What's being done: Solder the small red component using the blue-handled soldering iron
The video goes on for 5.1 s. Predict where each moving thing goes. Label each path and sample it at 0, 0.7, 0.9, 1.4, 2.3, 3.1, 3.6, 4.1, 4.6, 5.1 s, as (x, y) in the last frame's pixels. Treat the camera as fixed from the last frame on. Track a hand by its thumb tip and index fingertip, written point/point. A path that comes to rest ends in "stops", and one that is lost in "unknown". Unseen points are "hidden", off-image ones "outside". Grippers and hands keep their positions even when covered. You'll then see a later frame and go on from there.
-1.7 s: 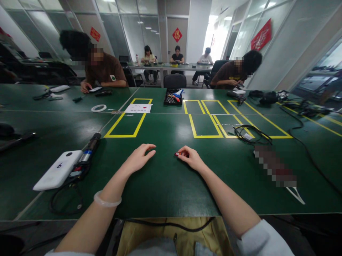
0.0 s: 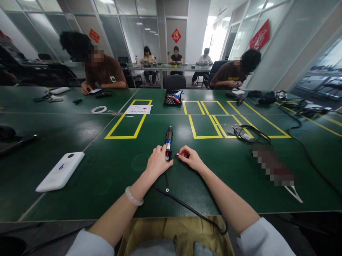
black and blue corded soldering iron: (168, 144) (174, 144) (174, 144) (152, 143) (97, 148) stops
small red component: (177, 155) (176, 156) (169, 155) (151, 153) (97, 159) (146, 157) (176, 155) stops
left hand: (172, 161)/(168, 149) (179, 160)/(174, 147) (181, 157)/(174, 145) (155, 156)/(151, 144) (101, 160)/(94, 159) (178, 156)/(179, 146) (176, 153)/(177, 156) (178, 158)/(176, 155) (178, 158)/(176, 155) (175, 154)/(175, 155)
right hand: (179, 157)/(180, 155) (180, 153)/(178, 157) (185, 148)/(179, 152) (186, 148)/(179, 152) (182, 152)/(178, 156) (178, 160)/(177, 157) (178, 158)/(178, 155) (179, 156)/(180, 155) (178, 158)/(179, 156) (178, 160)/(178, 157)

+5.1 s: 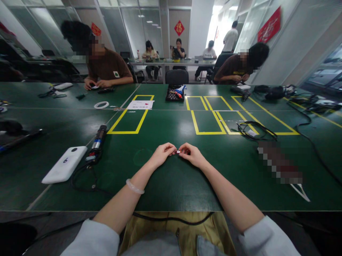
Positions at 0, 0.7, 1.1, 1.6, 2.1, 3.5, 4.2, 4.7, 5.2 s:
black and blue corded soldering iron: (98, 144) (99, 142) (99, 143) (146, 139) (176, 138) (126, 141) (99, 145) (97, 148) (97, 148)
small red component: (178, 151) (178, 152) (177, 152) (179, 150) (183, 150) (121, 154) (100, 157) (173, 148) (179, 151)
left hand: (176, 149)/(176, 150) (105, 156)/(95, 153) (103, 157)/(96, 149) (151, 154)/(146, 144) (179, 155)/(176, 142) (128, 154)/(121, 145) (104, 156)/(99, 157) (174, 147)/(173, 144) (181, 148)/(181, 144)

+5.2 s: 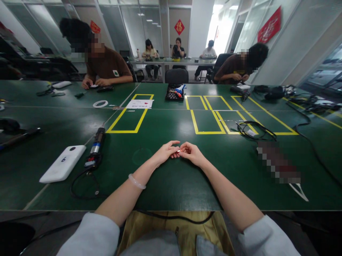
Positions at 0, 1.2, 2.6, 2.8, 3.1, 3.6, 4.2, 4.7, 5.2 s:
black and blue corded soldering iron: (96, 147) (96, 147) (110, 144) (112, 144) (151, 139) (175, 138) (176, 136) (150, 139) (110, 143)
small red component: (178, 151) (179, 149) (178, 150) (178, 150) (178, 149) (180, 150) (161, 152) (146, 154) (104, 157)
right hand: (179, 154)/(180, 151) (180, 152)/(181, 149) (180, 152)/(180, 149) (180, 152)/(180, 149) (180, 152)/(181, 149) (181, 152)/(181, 151) (184, 146)/(182, 147) (183, 149)/(181, 147) (183, 150)/(181, 149)

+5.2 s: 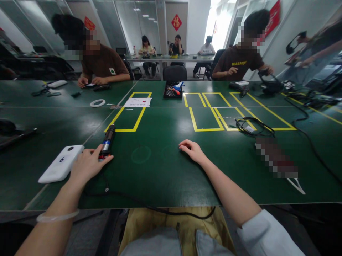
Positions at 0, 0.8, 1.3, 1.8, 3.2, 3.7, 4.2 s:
black and blue corded soldering iron: (107, 142) (96, 145) (96, 145) (96, 145) (96, 145) (104, 143) (111, 141)
small red component: (103, 156) (121, 144) (176, 148) stops
left hand: (112, 154)/(102, 146) (124, 146)/(121, 145) (179, 148)/(181, 140) (178, 145)/(177, 147) (153, 140)/(151, 133) unknown

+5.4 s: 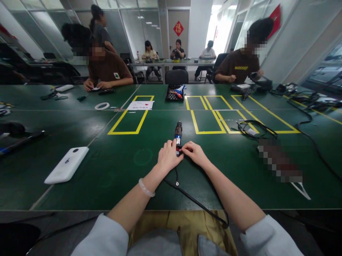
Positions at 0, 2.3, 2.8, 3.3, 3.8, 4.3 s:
black and blue corded soldering iron: (178, 138) (96, 145) (94, 150) stops
small red component: (180, 150) (100, 154) (174, 147) (180, 148) stops
left hand: (183, 153)/(178, 141) (103, 157)/(99, 157) (176, 143)/(180, 139) (181, 147)/(182, 146) (183, 150)/(180, 149) (181, 150)/(180, 149)

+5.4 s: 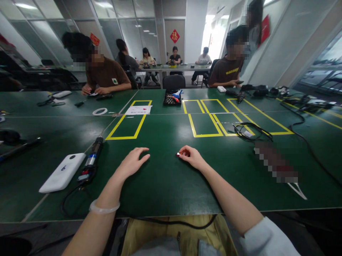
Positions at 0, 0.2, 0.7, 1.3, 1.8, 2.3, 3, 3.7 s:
black and blue corded soldering iron: (92, 158) (92, 158) (93, 156) (99, 155) (152, 145) (173, 144) (174, 143) (118, 151)
small red component: (178, 154) (178, 154) (178, 155) (177, 154) (178, 154) (178, 156) (177, 155) (113, 165)
left hand: (148, 155)/(147, 150) (118, 156)/(109, 149) (96, 165)/(88, 162) (107, 167)/(99, 163) (159, 161)/(155, 148) (180, 161)/(176, 146) (179, 158)/(174, 144) (121, 162)/(114, 153)

